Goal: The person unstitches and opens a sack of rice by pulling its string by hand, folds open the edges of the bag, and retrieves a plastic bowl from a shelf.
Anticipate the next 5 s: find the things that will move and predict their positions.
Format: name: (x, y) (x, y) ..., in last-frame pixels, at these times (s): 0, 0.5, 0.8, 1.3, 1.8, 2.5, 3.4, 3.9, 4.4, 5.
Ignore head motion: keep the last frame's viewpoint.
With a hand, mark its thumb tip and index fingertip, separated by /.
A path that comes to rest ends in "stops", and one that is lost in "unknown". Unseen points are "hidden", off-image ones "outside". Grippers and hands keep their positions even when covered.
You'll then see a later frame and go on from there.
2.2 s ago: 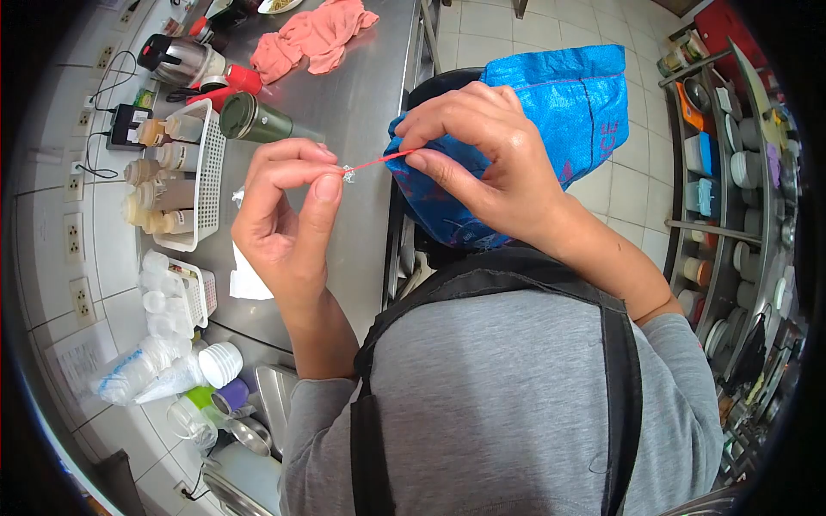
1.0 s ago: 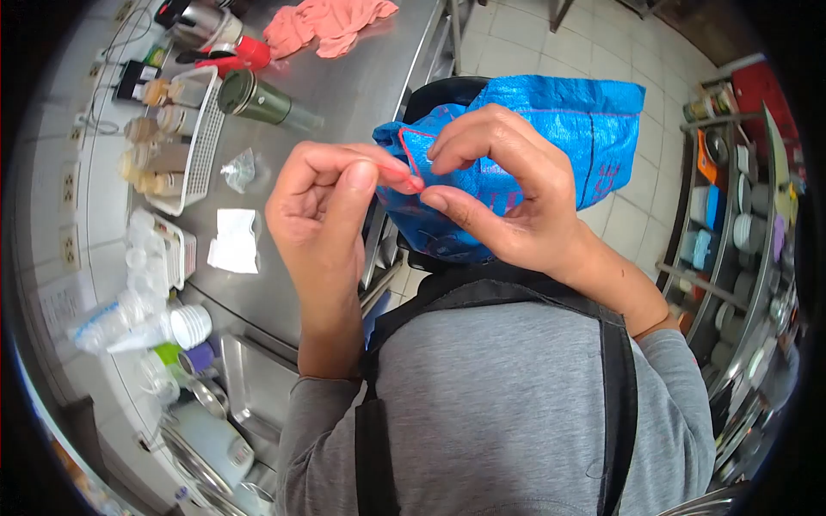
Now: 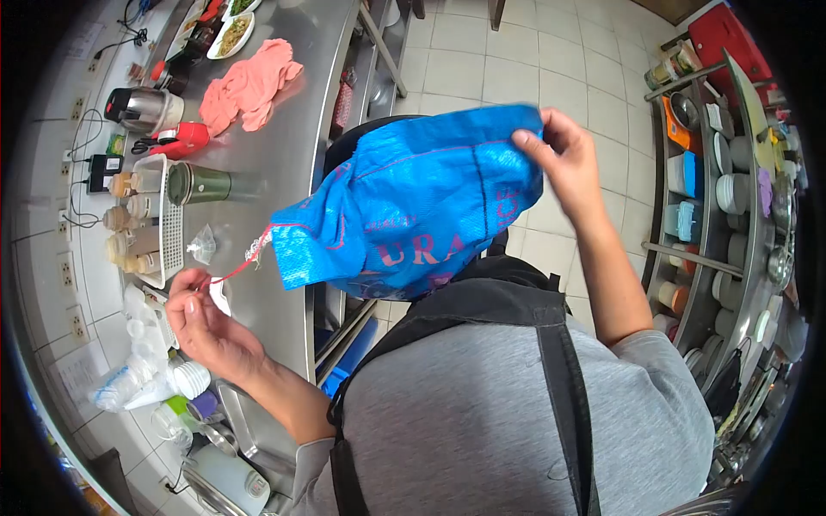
blue woven rice sack: (413, 206) (407, 222) (418, 220) (411, 213) (419, 210) (403, 213) (394, 216) stops
red stitching string: (235, 271) (241, 271) (517, 231) (515, 238) (544, 208) (545, 187) (536, 189) (543, 183) (550, 185) (550, 189)
left hand: (186, 300)/(196, 294) (198, 294)/(190, 288) (444, 289)/(442, 232) (484, 265)/(510, 249) (546, 217)/(543, 202) (539, 207)/(534, 198) (531, 202)/(530, 197) (536, 204)/(538, 199) (534, 208)/(533, 201) (538, 211)/(534, 206)
right hand: (514, 139)/(516, 133) (513, 264)/(506, 268) (516, 265)/(514, 261) (537, 226)/(527, 222) (563, 207)/(563, 199) (558, 199)/(556, 184) (551, 190)/(549, 185) (558, 176)/(550, 177) (566, 180)/(561, 165) (571, 182)/(567, 173)

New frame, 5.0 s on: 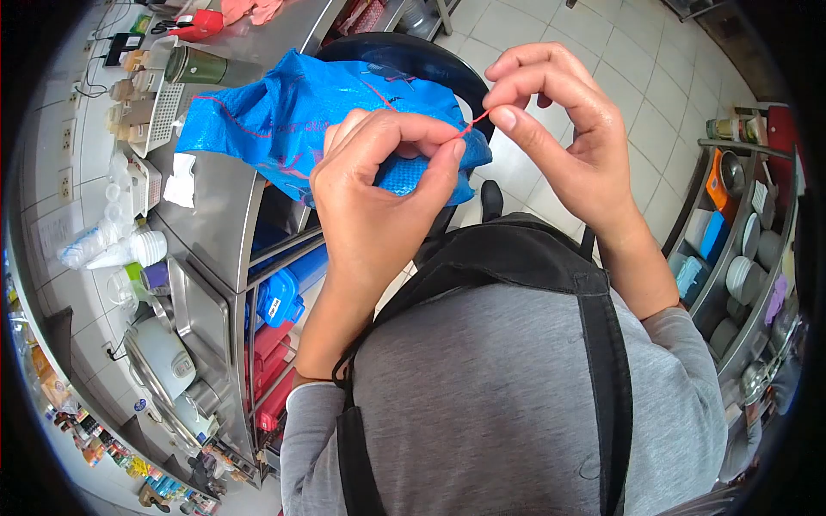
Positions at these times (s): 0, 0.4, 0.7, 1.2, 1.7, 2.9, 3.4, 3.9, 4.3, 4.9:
red stitching string: (474, 123) (465, 138) (465, 136) (467, 132) (468, 138) (476, 121) (477, 119) (469, 113) (466, 108) (473, 111)
left hand: (448, 146)/(439, 136) (453, 149)/(451, 139) (454, 150)/(451, 139) (453, 148)/(452, 140) (449, 149)/(448, 137) (445, 132)/(466, 118) (445, 132)/(461, 117) (439, 125)/(452, 109) (432, 119)/(436, 99) (438, 122)/(448, 107)
right hand: (500, 118)/(498, 105) (484, 160)/(483, 144) (494, 141)/(493, 126) (491, 148)/(492, 128) (495, 140)/(491, 130) (488, 124)/(490, 122) (486, 119)/(491, 120) (480, 117)/(486, 115) (483, 111)/(486, 103) (486, 115)/(488, 109)

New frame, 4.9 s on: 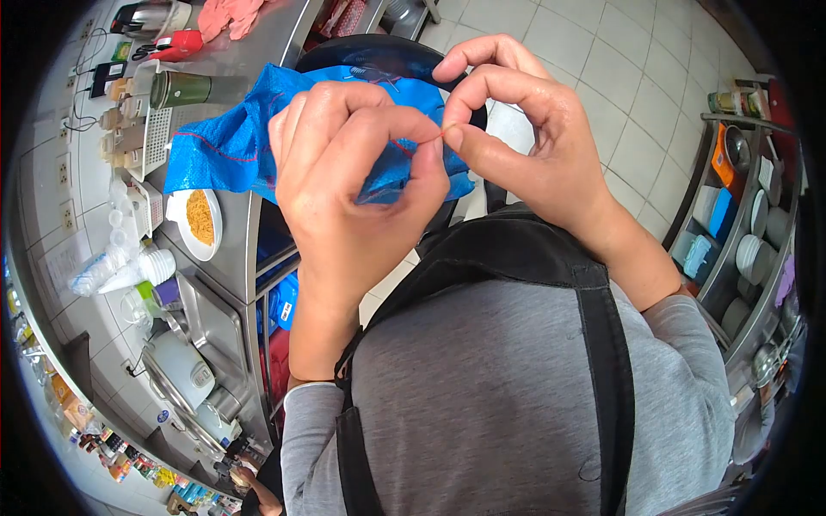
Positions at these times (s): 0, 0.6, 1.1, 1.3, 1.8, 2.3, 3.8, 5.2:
red stitching string: (441, 132) (439, 139) (439, 142) (442, 143) (433, 133) (439, 133) (434, 129) (425, 148)
left hand: (407, 146)/(412, 133) (423, 153)/(424, 129) (415, 149)/(409, 130) (419, 152)/(416, 137) (414, 144)/(403, 135) (415, 145)/(407, 135) (414, 141)/(407, 130) (408, 153)/(398, 144)

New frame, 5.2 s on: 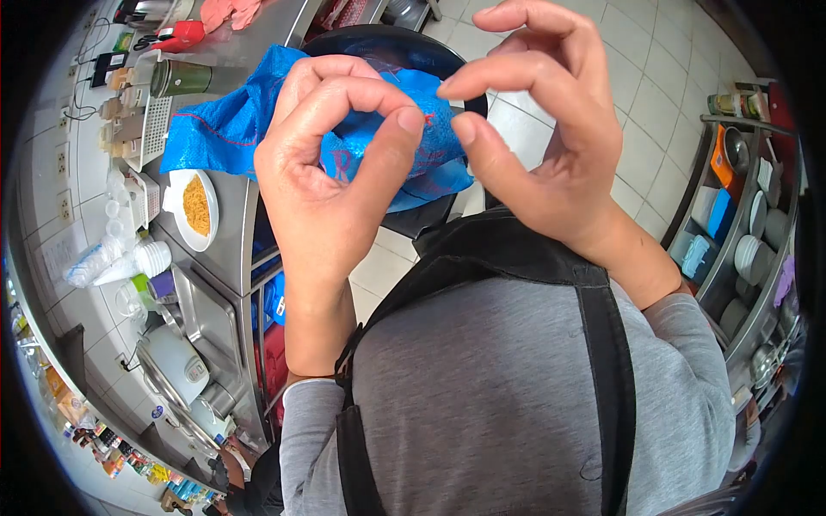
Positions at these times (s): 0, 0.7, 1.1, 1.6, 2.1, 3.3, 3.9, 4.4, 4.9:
red stitching string: (429, 117) (433, 116) (436, 113) (432, 107) (436, 102) (422, 97) (416, 99) (416, 98) (408, 91)
left hand: (410, 122)/(401, 112) (415, 121)/(404, 110) (420, 118)/(411, 108) (381, 114)/(375, 91) (405, 122)/(402, 96) (402, 112)/(396, 96) (393, 102)/(381, 87) (393, 102)/(389, 87) (387, 103)/(379, 90)
right hand: (465, 111)/(472, 99) (473, 115)/(473, 100) (459, 97)/(453, 93) (462, 115)/(460, 103) (457, 115)/(456, 100) (463, 89)/(454, 80) (446, 103)/(444, 82) (448, 99)/(454, 84) (433, 102)/(435, 79)

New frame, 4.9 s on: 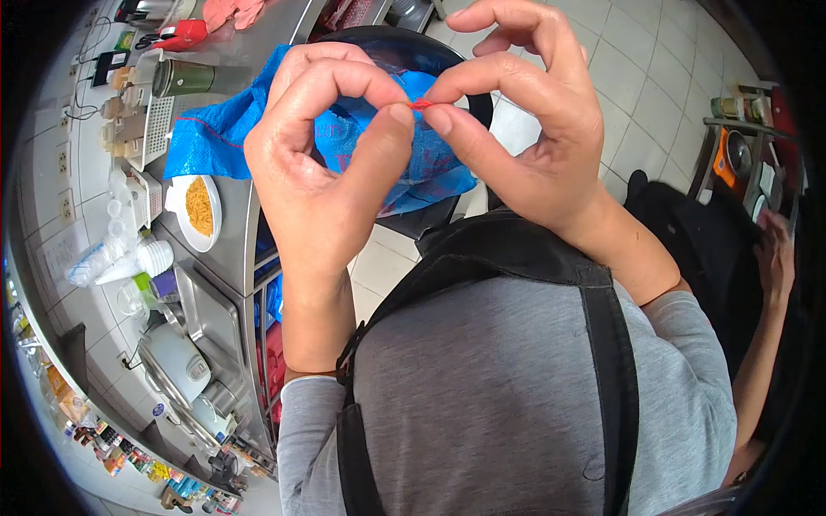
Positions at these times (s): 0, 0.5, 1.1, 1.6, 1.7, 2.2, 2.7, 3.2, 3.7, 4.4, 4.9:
blue woven rice sack: (342, 133) (342, 133) (342, 133) (342, 133) (342, 133) (342, 133) (342, 133) (342, 133) (342, 133) (371, 160) (372, 157)
red stitching string: (419, 104) (426, 104) (433, 105) (434, 104) (438, 103) (437, 94) (446, 87) (447, 86) (454, 93) (471, 102) (485, 109)
left hand: (397, 116)/(389, 102) (395, 114)/(385, 100) (411, 107)/(401, 96) (412, 110)/(398, 97) (414, 111)/(400, 98) (403, 104)/(400, 85) (429, 116)/(420, 90) (430, 111)/(424, 86) (425, 119)/(416, 98) (424, 128)/(413, 110) (431, 137)/(422, 127)
right hand: (444, 116)/(447, 93) (447, 109)/(450, 94) (450, 86)/(459, 69) (456, 113)/(462, 93) (465, 107)/(467, 84) (448, 114)/(452, 96) (455, 96)/(458, 78) (459, 95)/(459, 79) (479, 89)/(475, 81) (517, 98)/(504, 89) (548, 97)/(532, 100)

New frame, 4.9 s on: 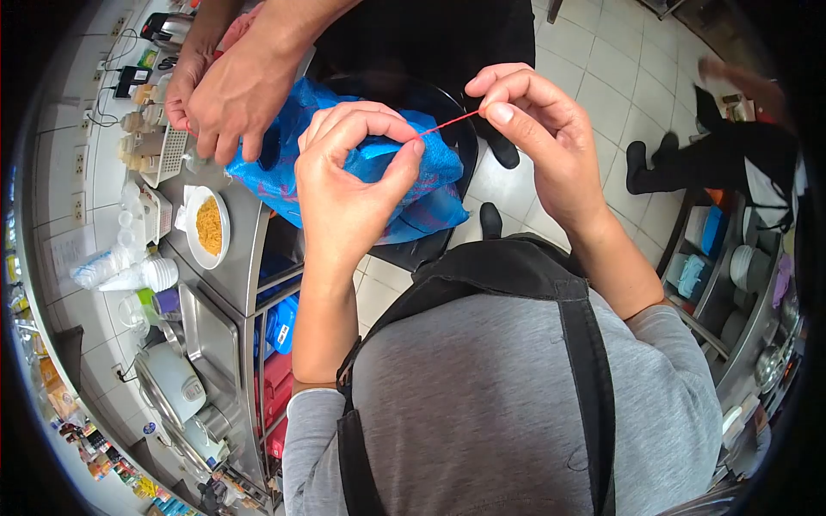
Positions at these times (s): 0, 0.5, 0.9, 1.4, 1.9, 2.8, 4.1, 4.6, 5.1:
blue woven rice sack: (368, 161) (372, 161) (380, 158) (402, 201) (361, 205) (352, 142) stops
red stitching string: (449, 123) (462, 107) (479, 91) (483, 63) (545, 3) hidden (26, 250) (131, 181) (186, 160)
left hand: (412, 148)/(404, 140) (418, 149)/(408, 139) (419, 151)/(408, 138) (460, 93)/(476, 59) (341, 172)/(351, 177) unknown
right hand: (490, 107)/(482, 112) (536, 74)/(511, 82) (598, 32)/(573, 41) outside unknown

